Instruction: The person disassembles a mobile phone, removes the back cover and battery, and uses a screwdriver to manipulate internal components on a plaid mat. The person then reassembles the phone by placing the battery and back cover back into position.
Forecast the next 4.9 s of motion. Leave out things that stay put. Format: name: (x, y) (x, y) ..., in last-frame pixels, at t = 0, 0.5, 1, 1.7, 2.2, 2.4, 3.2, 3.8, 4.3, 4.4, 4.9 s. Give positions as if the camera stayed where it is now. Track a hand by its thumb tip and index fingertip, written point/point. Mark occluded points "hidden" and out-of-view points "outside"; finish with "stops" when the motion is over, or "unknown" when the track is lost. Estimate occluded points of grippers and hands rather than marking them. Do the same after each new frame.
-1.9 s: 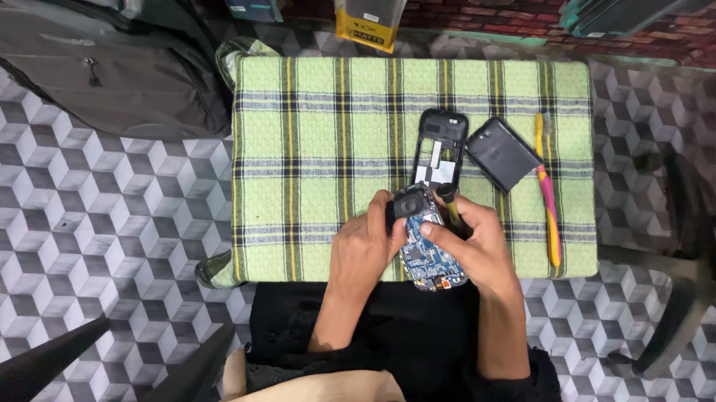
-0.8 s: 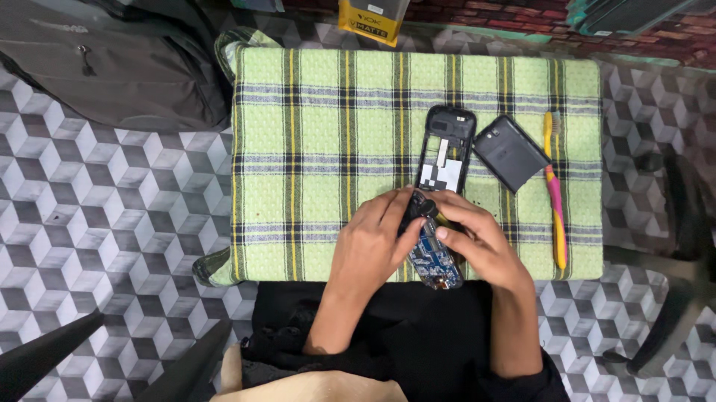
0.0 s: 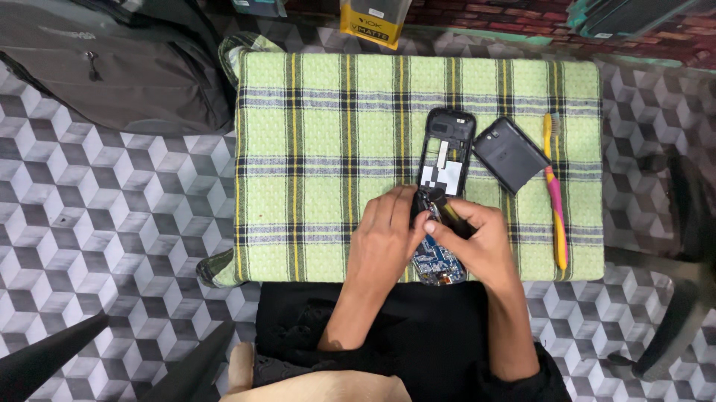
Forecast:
opened phone with blue circuit board: (433, 241) (434, 242) (434, 232) (433, 236) (436, 233) (435, 231) (416, 249) (410, 246) stops
black and green screwdriver: (454, 219) (458, 222) (462, 217) (460, 218) (466, 210) (461, 199) (426, 218) (407, 200) (411, 197) (409, 198) (414, 202)
left hand: (426, 214)/(409, 188) (427, 211)/(412, 186) (420, 218)/(408, 184) (417, 216)/(404, 187) (403, 201)/(397, 162) (420, 236)/(411, 179) (412, 241)/(412, 227) (406, 232)/(403, 221) (406, 233)/(406, 216) (408, 232)/(406, 214) (404, 234)/(406, 210)
right hand: (430, 226)/(432, 223) (437, 220)/(442, 229) (434, 236)/(432, 216) (430, 232)/(434, 211) (440, 224)/(439, 206) (443, 217)/(438, 201) (408, 221)/(408, 195) (416, 212)/(407, 188) (421, 210)/(410, 187) (418, 213)/(406, 186) (415, 212)/(412, 189)

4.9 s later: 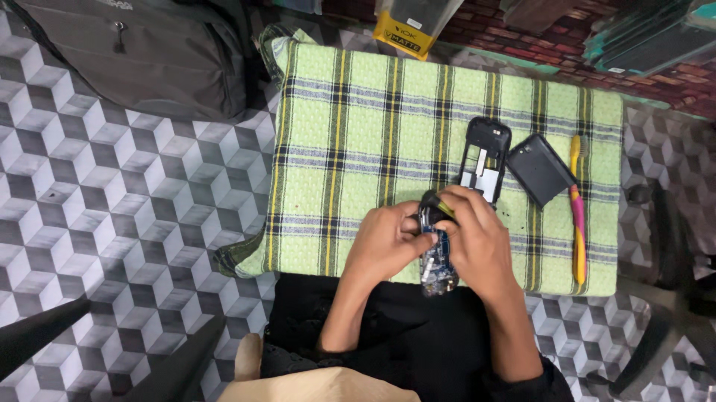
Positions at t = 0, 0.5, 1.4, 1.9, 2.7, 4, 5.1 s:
opened phone with blue circuit board: (435, 250) (439, 250) (443, 256) (443, 265) (447, 260) (455, 265) (457, 276)
black and green screwdriver: (444, 209) (474, 224) (470, 233) (463, 224) (487, 246) (549, 260) (536, 296)
left hand: (431, 240)/(433, 216) (434, 236)/(438, 215) (433, 239)/(435, 222) (438, 244)/(434, 235) (449, 270)/(458, 234) (442, 261)/(450, 235) (443, 275)/(464, 247)
right hand: (443, 219)/(444, 196) (438, 233)/(456, 201) (436, 245)/(446, 205) (439, 247)/(449, 218) (447, 265)/(475, 237) (554, 282)/(542, 256) (521, 310)/(502, 286)

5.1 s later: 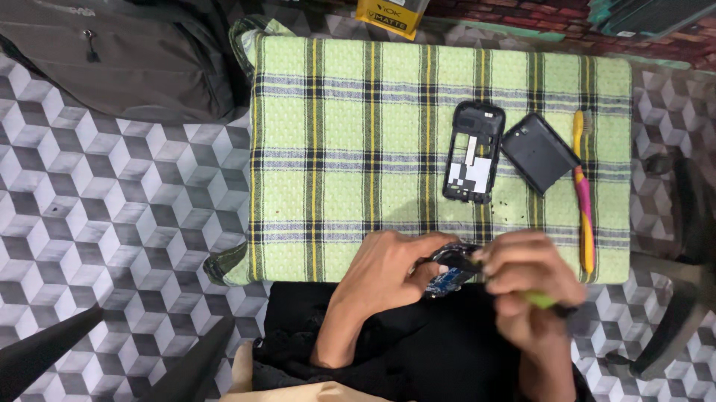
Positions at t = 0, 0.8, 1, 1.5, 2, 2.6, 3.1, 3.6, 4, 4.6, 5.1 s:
opened phone with blue circuit board: (450, 270) (458, 274) (459, 271) (458, 272) (452, 278) (455, 268) (452, 267) (453, 267) (447, 261) (431, 235) (430, 240)
black and green screwdriver: (528, 294) (525, 229) (551, 230) (543, 239) (568, 274) (537, 234) (529, 225) (517, 222) (539, 220) (493, 201) (518, 205)
left hand: (435, 270)/(455, 240) (439, 274)/(457, 246) (441, 275)/(459, 245) (440, 279)/(461, 249) (438, 287)/(463, 264) (437, 280)/(455, 247) (434, 274)/(450, 240) (437, 278)/(452, 244) (433, 258)/(448, 227) (407, 198)/(416, 191) (417, 206)/(424, 201)
right hand: (510, 310)/(493, 283) (547, 224)/(522, 229) (585, 233)/(554, 227) (567, 246)/(540, 239) (598, 287)/(561, 274) (565, 246)/(538, 230) (552, 229)/(531, 218) (546, 218)/(522, 214) (573, 234)/(547, 219) (438, 231)/(471, 209) (438, 229)/(473, 224)

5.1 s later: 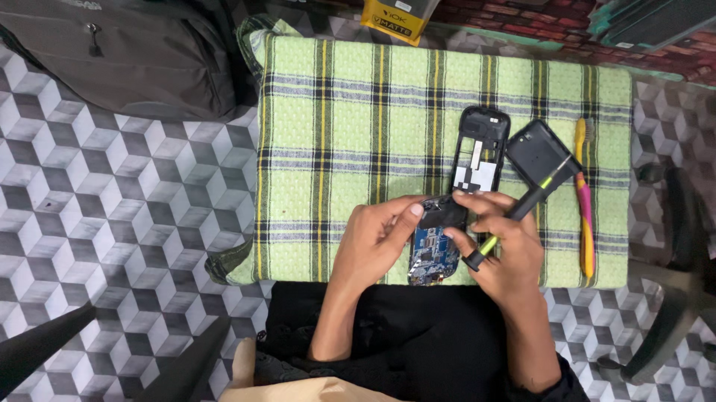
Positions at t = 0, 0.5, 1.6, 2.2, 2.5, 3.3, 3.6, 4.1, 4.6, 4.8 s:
opened phone with blue circuit board: (435, 241) (439, 240) (447, 230) (443, 238) (440, 241) (403, 216) (406, 218) (405, 220) (424, 219) (427, 219)
black and green screwdriver: (522, 208) (530, 221) (535, 192) (548, 201) (557, 214) (473, 232) (470, 232) (476, 234) (537, 235) (542, 234)
left hand: (423, 207)/(429, 203) (421, 202)/(427, 212) (430, 216)/(426, 204) (437, 204)/(460, 201) (433, 198)/(467, 197) (361, 171)/(415, 159) (364, 172)/(417, 162) (367, 172)/(423, 170) (376, 173)/(416, 156) (381, 171)/(420, 158)
right hand: (443, 230)/(478, 226) (447, 234)/(485, 241) (464, 214)/(497, 214) (450, 232)/(504, 225) (448, 230)/(502, 230) (414, 279)/(442, 265) (414, 277)/(445, 269) (417, 281)/(457, 278) (460, 263)/(507, 259) (466, 258)/(514, 258)

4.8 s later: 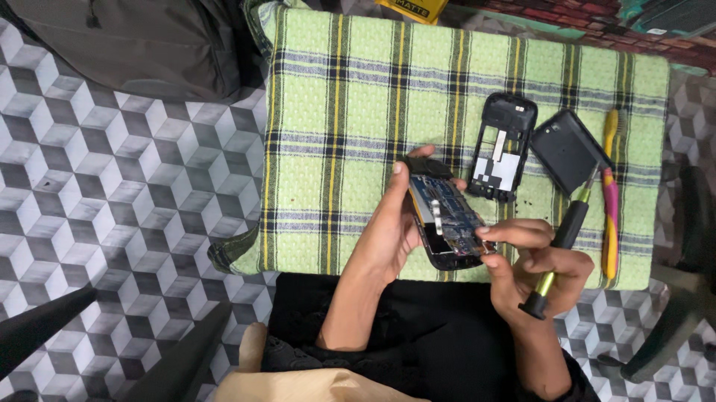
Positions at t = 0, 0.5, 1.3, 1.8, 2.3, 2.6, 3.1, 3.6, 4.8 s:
opened phone with blue circuit board: (443, 213) (443, 211) (467, 216) (446, 219) (475, 239) (479, 245) (480, 264) (476, 278) (476, 286)
black and green screwdriver: (567, 233) (565, 233) (603, 239) (532, 236) (561, 214) (602, 236) (620, 327) (581, 366) (567, 365)
left hand: (396, 161)/(436, 148) (386, 165)/(432, 137) (418, 167)/(445, 143) (428, 174)/(444, 146) (481, 249)/(478, 173) (485, 263)/(504, 199) (471, 300)/(507, 230) (455, 326)/(499, 251) (457, 323)/(488, 266)
right hand: (483, 255)/(535, 257) (484, 262)/(533, 262) (536, 239)/(572, 250) (482, 262)/(511, 249) (468, 260)/(529, 232) (465, 267)/(540, 254) (478, 292)/(530, 306) (498, 338)/(521, 338) (503, 322)/(513, 315)

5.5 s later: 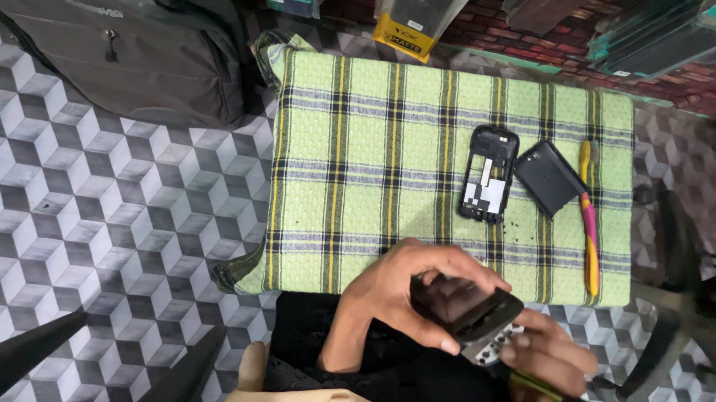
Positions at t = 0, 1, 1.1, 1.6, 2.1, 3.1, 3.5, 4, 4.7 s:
opened phone with blue circuit board: (468, 313) (471, 274) (469, 269) (451, 265) (436, 255) (412, 252) (396, 281) (436, 270) (444, 262)
black and green screwdriver: (535, 387) (586, 326) (585, 322) (579, 313) (542, 233) (513, 246) (530, 273) (527, 244) (533, 232)
left hand: (451, 346)/(481, 285) (465, 262)/(476, 255) (465, 256)/(477, 248) (442, 251)/(454, 234) (429, 220)/(445, 210) (403, 206)/(430, 208) (390, 197)/(419, 252) (426, 212)/(433, 219) (461, 243)/(453, 226)
right hand: (493, 353)/(514, 355) (455, 287)/(500, 295) (461, 281)/(519, 289) (458, 293)/(518, 297) (466, 257)/(515, 234) (457, 279)/(496, 256) (439, 286)/(488, 284) (453, 270)/(498, 248) (469, 246)/(513, 244)

